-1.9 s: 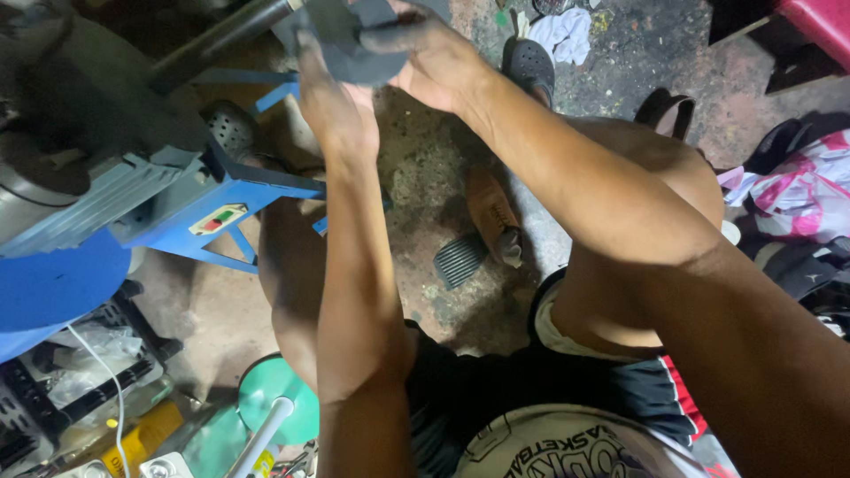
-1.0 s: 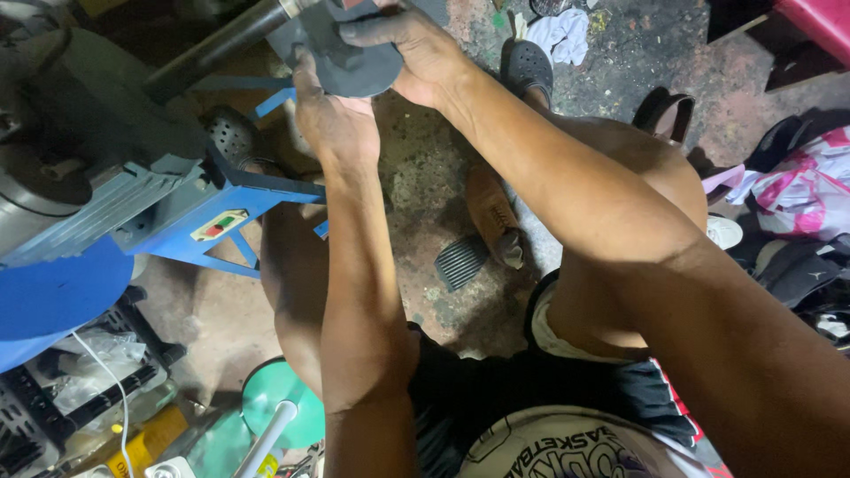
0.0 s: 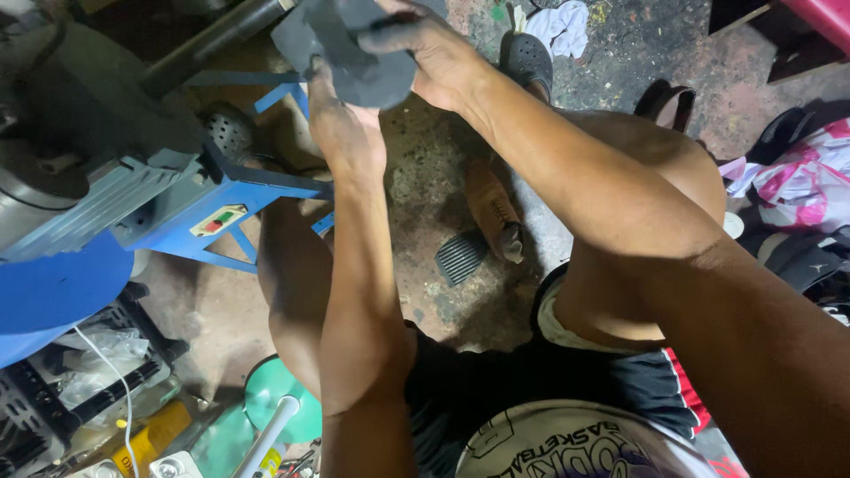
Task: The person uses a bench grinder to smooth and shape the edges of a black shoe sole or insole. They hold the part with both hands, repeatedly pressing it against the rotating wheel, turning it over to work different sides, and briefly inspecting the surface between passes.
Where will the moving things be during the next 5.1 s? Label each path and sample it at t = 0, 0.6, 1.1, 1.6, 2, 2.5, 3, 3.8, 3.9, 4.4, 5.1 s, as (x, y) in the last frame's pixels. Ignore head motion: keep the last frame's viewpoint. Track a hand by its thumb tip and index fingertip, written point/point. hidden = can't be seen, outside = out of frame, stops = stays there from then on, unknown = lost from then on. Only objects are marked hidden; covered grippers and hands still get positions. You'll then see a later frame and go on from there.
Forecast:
black rubber half sole: (348, 50) (351, 53) (372, 66) (362, 27) (372, 43) (373, 44) (366, 40) (374, 29) (382, 31) (370, 30) (381, 25)
left hand: (315, 67)/(333, 35) (310, 58)/(324, 26) (340, 81)/(352, 55) (302, 22)/outside (323, 54)/(342, 20) (325, 42)/(343, 16) (320, 47)/(333, 26) (345, 50)/(340, 12) (350, 55)/(342, 17) (355, 42)/outside (368, 37)/(359, 5)
right hand: (365, 45)/(347, 15) (361, 35)/(348, 15) (380, 74)/(358, 26) (373, 17)/outside (397, 41)/(374, 25) (386, 32)/(361, 17) (398, 63)/(380, 28) (402, 38)/(385, 17) (402, 46)/(387, 20) (393, 41)/(371, 24) (403, 27)/(385, 14)

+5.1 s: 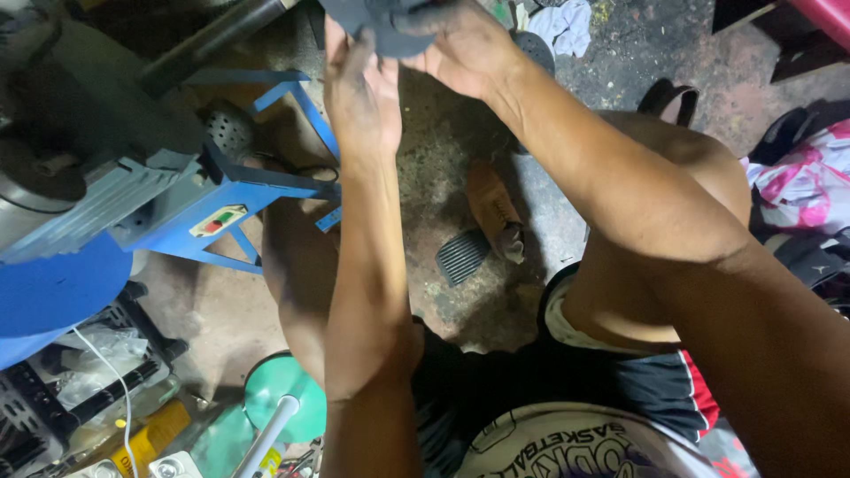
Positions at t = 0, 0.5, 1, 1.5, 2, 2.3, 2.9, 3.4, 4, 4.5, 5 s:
black rubber half sole: (382, 21) (363, 8) (365, 7) (399, 67) (377, 43) (356, 27) (372, 36) (368, 27) (378, 31) (369, 36) (340, 4)
left hand: (369, 32)/(360, 1) (345, 28)/(325, 3) (324, 12)/outside (318, 56)/(286, 23) (348, 54)/(346, 47) (311, 30)/outside (337, 53)/(334, 13) (330, 40)/outside (330, 41)/outside (339, 62)/(313, 16) (310, 3)/outside
right hand: (405, 23)/(386, 10) outside outside (424, 6)/(410, 26) (397, 44)/(398, 31) (383, 28)/(363, 8) (396, 43)/(379, 20) (384, 31)/(367, 20) (394, 22)/(381, 13) (409, 59)/(388, 40) outside

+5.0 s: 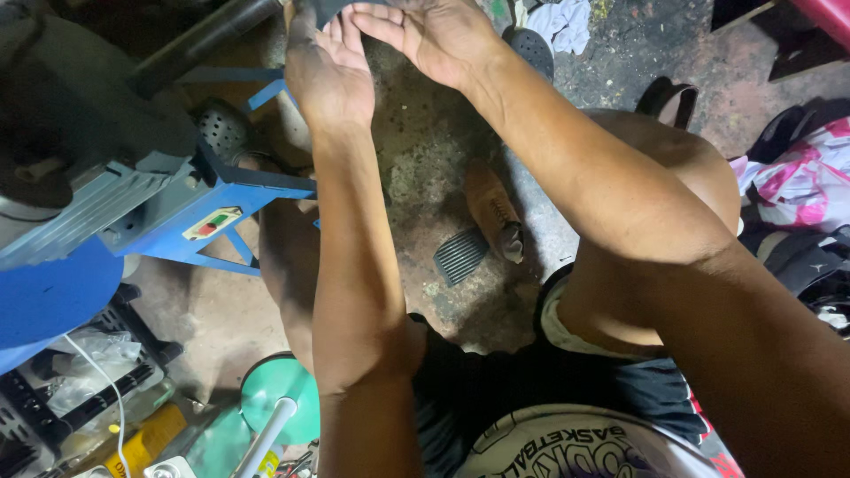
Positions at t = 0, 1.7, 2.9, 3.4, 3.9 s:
black rubber half sole: (332, 7) (381, 175) (408, 252) stops
black rubber half sole: (460, 256) (460, 256) (379, 221) (401, 313) (356, 281)
left hand: (301, 5)/outside (306, 96)/(308, 105) unknown
right hand: outside (434, 142)/(426, 135) (431, 205)/(415, 186) (472, 171)/(442, 141) (414, 120)/(384, 86)

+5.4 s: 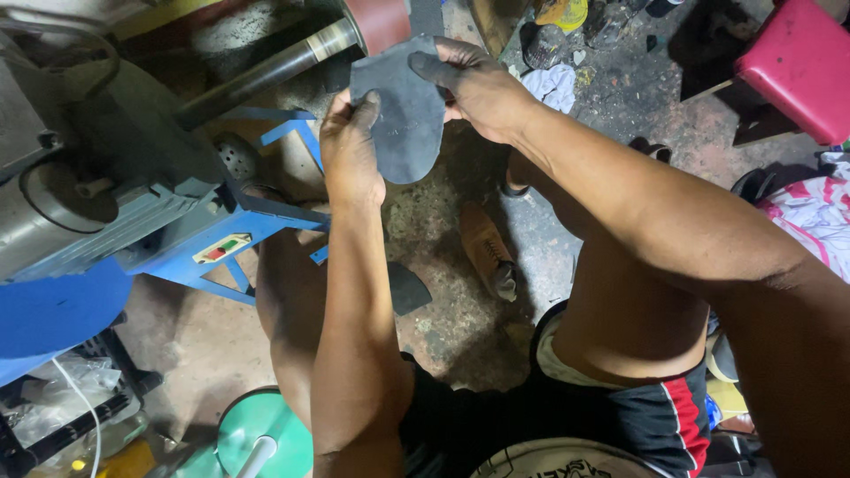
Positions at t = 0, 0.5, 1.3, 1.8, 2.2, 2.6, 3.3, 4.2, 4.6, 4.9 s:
black rubber half sole: (400, 113) (398, 106) (391, 118) (345, 96) (343, 98) (337, 94) (338, 95) (350, 99) (360, 97) (378, 102)
left hand: (373, 94)/(373, 86) (366, 90)/(364, 79) (347, 99)/(353, 82) (326, 122)/(326, 107) (328, 130)/(331, 120) (331, 118)/(339, 108) (339, 119)/(348, 105) (357, 126)/(360, 113) (367, 123)/(365, 113) (377, 130)/(379, 120)
right hand: (415, 63)/(402, 60) (415, 85)/(402, 63) (402, 75)/(392, 62) (371, 74)/(365, 65) (372, 78)/(363, 64) (361, 78)/(361, 69) (367, 77)/(365, 64) (374, 87)/(361, 74) (389, 91)/(370, 75) (389, 89)/(374, 79)

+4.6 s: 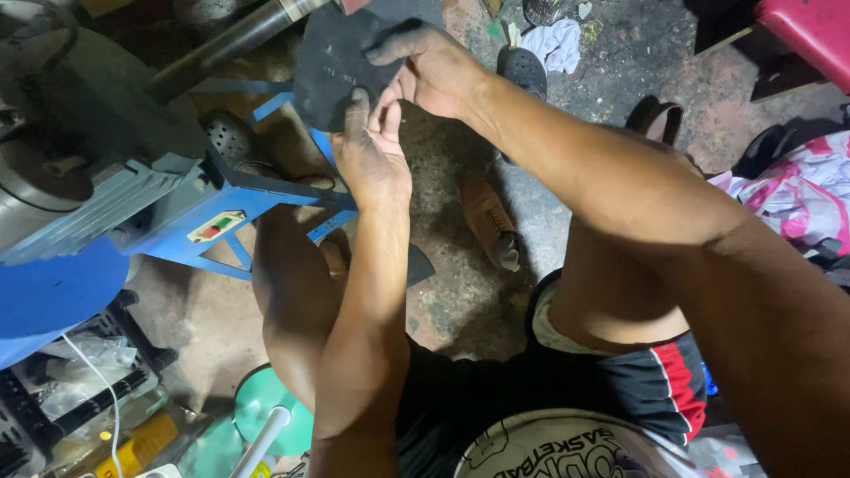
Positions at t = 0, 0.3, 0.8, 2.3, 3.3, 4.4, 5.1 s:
black rubber half sole: (344, 66) (365, 71) (355, 65) (390, 88) (375, 78) (333, 51) (331, 55)
left hand: (356, 96)/(354, 84) (367, 103)/(369, 92) (367, 100)/(370, 89) (356, 72)/(353, 57) (344, 70)/(339, 53) (331, 60)/(338, 53) (323, 63)/(326, 55)
right hand: (377, 59)/(355, 42) (377, 56)/(361, 46) (377, 49)/(351, 17) (388, 61)/(368, 27) (376, 42)/(366, 24) (372, 44)/(361, 17) (373, 51)/(351, 31)

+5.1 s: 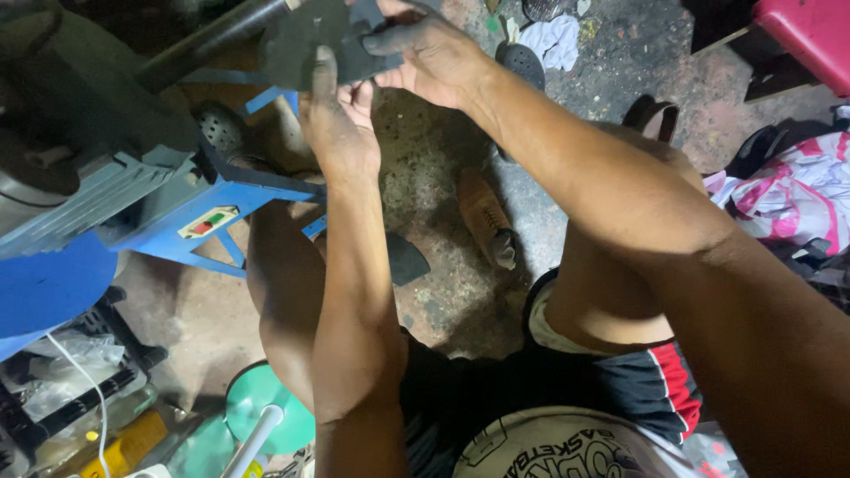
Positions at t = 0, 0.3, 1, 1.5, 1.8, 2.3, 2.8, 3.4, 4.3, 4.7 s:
black rubber half sole: (327, 46) (313, 40) (322, 42) (326, 47) (318, 31) (335, 29) (326, 27) (332, 31) (347, 40) (337, 29)
left hand: (319, 55)/(321, 47) (309, 44)/(313, 32) (328, 54)/(316, 36) (340, 55)/(324, 36) (316, 51)/(309, 31) (319, 29)/(314, 7) (316, 43)/(310, 22) (333, 52)/(323, 26) (342, 61)/(335, 32) (316, 26)/outside
right hand: (370, 43)/(347, 21) (360, 30)/(344, 9) (373, 33)/(355, 26) (373, 41)/(357, 23) (361, 29)/(350, 15) (376, 27)/(370, 22) (365, 28)/(360, 24) (379, 40)/(374, 26) (376, 36)/(360, 12) (370, 11)/(366, 2)

